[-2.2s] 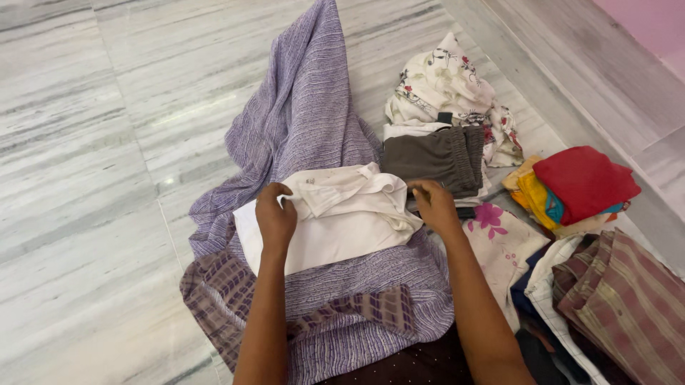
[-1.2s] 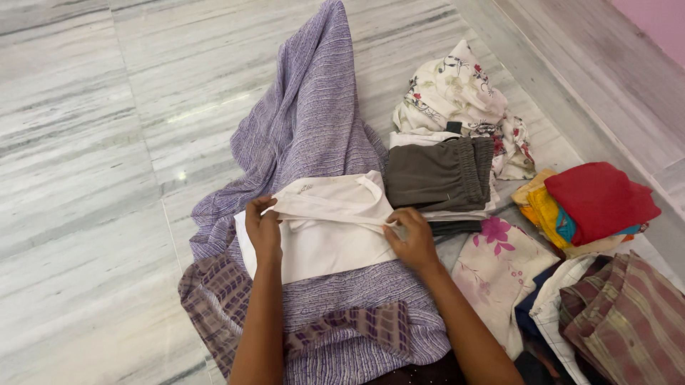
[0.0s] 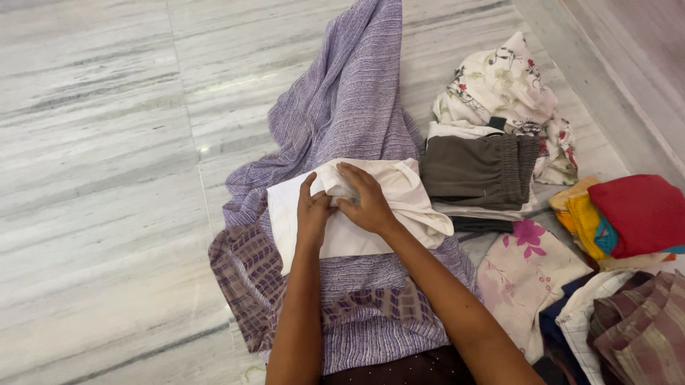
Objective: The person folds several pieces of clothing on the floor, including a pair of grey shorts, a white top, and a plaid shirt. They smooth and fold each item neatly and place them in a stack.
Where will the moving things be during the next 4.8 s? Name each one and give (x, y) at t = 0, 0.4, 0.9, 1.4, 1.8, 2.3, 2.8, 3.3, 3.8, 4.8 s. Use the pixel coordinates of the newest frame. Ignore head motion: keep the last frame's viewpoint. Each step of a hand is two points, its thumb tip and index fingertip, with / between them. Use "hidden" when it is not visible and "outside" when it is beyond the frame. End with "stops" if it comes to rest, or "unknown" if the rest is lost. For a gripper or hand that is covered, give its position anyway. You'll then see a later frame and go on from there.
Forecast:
white sleeveless top: (353, 214) (352, 216) (355, 210) (392, 200) stops
left hand: (327, 199)/(315, 175) (324, 200)/(320, 185) (304, 187)/(316, 176) (361, 198)/(355, 181) (373, 216)/(363, 190) (371, 216)/(361, 189) (370, 212)/(363, 191) stops
right hand: (340, 203)/(340, 168) (357, 179)/(346, 166) (337, 213)/(333, 176) (547, 133)/(548, 126) (557, 163)/(572, 157) (535, 164)/(532, 155) (458, 220)/(452, 233) (461, 228)/(470, 219) (541, 169)/(551, 177) (547, 152)/(554, 147)

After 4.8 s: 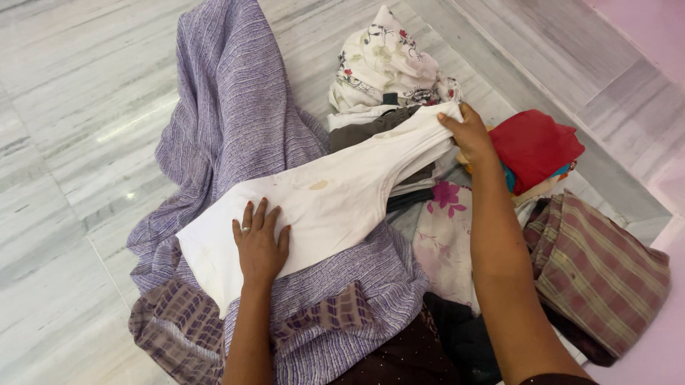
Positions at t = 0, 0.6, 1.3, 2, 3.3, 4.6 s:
white sleeveless top: (310, 205) (310, 206) (311, 205) (312, 204) (293, 225) (284, 231)
left hand: (287, 227)/(277, 209) (287, 228)/(277, 210) (286, 228)/(276, 210) (287, 227)/(277, 208) (293, 204)/(283, 197) (317, 219)/(305, 197)
right hand: (442, 115)/(447, 107) (421, 121)/(429, 117) (447, 128)/(440, 139) (446, 133)/(449, 133) (374, 206)/(385, 181) (373, 197)/(369, 204)

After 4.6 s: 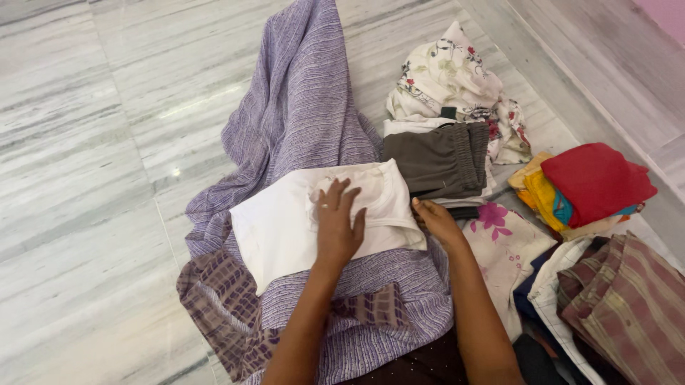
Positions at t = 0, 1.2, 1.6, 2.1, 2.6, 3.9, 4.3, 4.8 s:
white sleeveless top: (326, 219) (293, 219) (297, 216) (300, 216) (293, 219) (278, 221) (314, 222) (285, 226)
left hand: (361, 211)/(353, 188) (297, 194)/(319, 187) (299, 209)/(294, 182) (289, 212)/(271, 194) (321, 209)/(305, 190) (293, 213)/(285, 198) (343, 213)/(326, 185) (286, 220)/(289, 209)
right hand: (415, 202)/(409, 209) (337, 221)/(329, 187) (353, 204)/(349, 185) (347, 206)/(347, 197) (335, 212)/(343, 184) (292, 233)/(299, 179) (351, 221)/(355, 171) (299, 234)/(293, 195)

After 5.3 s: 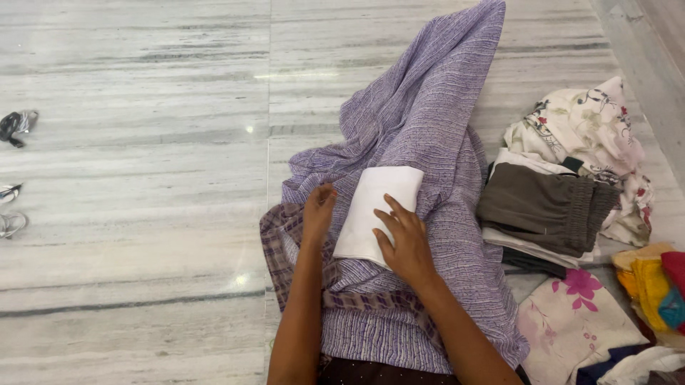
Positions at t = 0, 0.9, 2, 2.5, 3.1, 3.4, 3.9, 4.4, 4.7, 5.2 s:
white sleeveless top: (378, 212) (350, 205) (416, 238) (559, 175) (545, 201) stops
maroon and olive plaid shirt: (669, 379) (669, 379) (669, 379) (669, 379) (669, 379) (669, 379) (669, 379) (669, 379) (669, 379) outside
left hand: (335, 195)/(333, 185) (345, 190)/(342, 193) (385, 205)/(406, 212) (391, 206)/(415, 208) (395, 208)/(416, 209) (397, 211)/(418, 212) (406, 214)/(425, 213) (404, 215)/(420, 214) (400, 214)/(418, 213) (405, 226)/(423, 221)
right hand: (374, 232)/(376, 211) (449, 207)/(448, 197) (449, 234)/(430, 229) (584, 202)/(566, 186) (571, 227)/(549, 210) (535, 220)/(523, 215) (525, 224)/(556, 209) (652, 352)/outside outside outside

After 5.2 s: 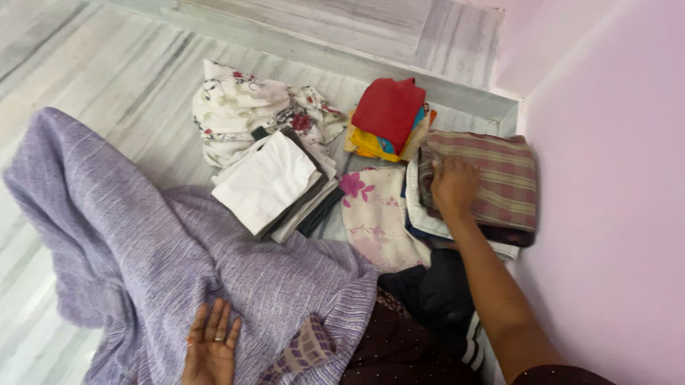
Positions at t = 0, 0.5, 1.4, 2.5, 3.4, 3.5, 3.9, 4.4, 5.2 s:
maroon and olive plaid shirt: (482, 180) (386, 136) (323, 180) (299, 243) (288, 259) (259, 268) (267, 267) (255, 275) (202, 311)
left hand: (189, 337)/(205, 304) (160, 360)/(190, 315) outside (213, 301)/(191, 287) (154, 346)/(169, 325) outside/(102, 375) outside/(145, 382) (102, 370)/(103, 355) outside
right hand: (438, 163)/(447, 159) (390, 220)/(391, 189) (380, 121)/(383, 109) (278, 239)/(271, 235) (336, 219)/(330, 215) (337, 220)/(332, 216) (341, 215)/(364, 200) (274, 253)/(257, 244) (316, 240)/(308, 228)

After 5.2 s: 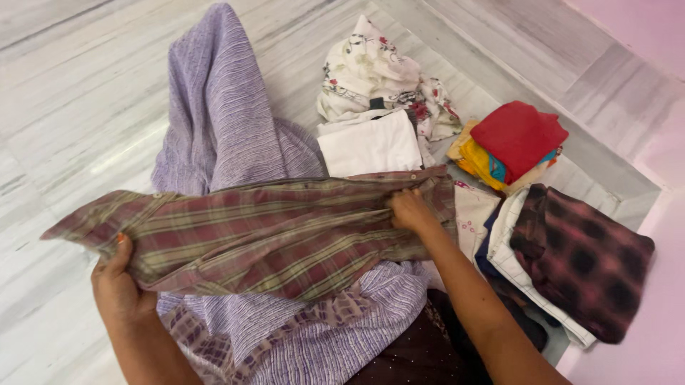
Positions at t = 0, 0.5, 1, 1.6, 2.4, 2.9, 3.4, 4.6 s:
maroon and olive plaid shirt: (273, 237) (270, 237) (268, 242) (294, 241) (320, 234) (338, 234) (341, 202) (325, 201)
left hand: (122, 239)/(128, 226) (116, 244)/(123, 231) (107, 250)/(115, 236) (141, 261)/(149, 253) (247, 224)/(241, 212) (286, 252)/(280, 222) (241, 232)/(236, 228) (229, 235)/(214, 235)
right hand: (393, 224)/(389, 210) (440, 206)/(432, 193) (428, 203)/(426, 195) (417, 196)/(415, 185) (431, 195)/(433, 188) (512, 171)/(508, 161) (452, 80)/(449, 63) (434, 91)/(433, 86)

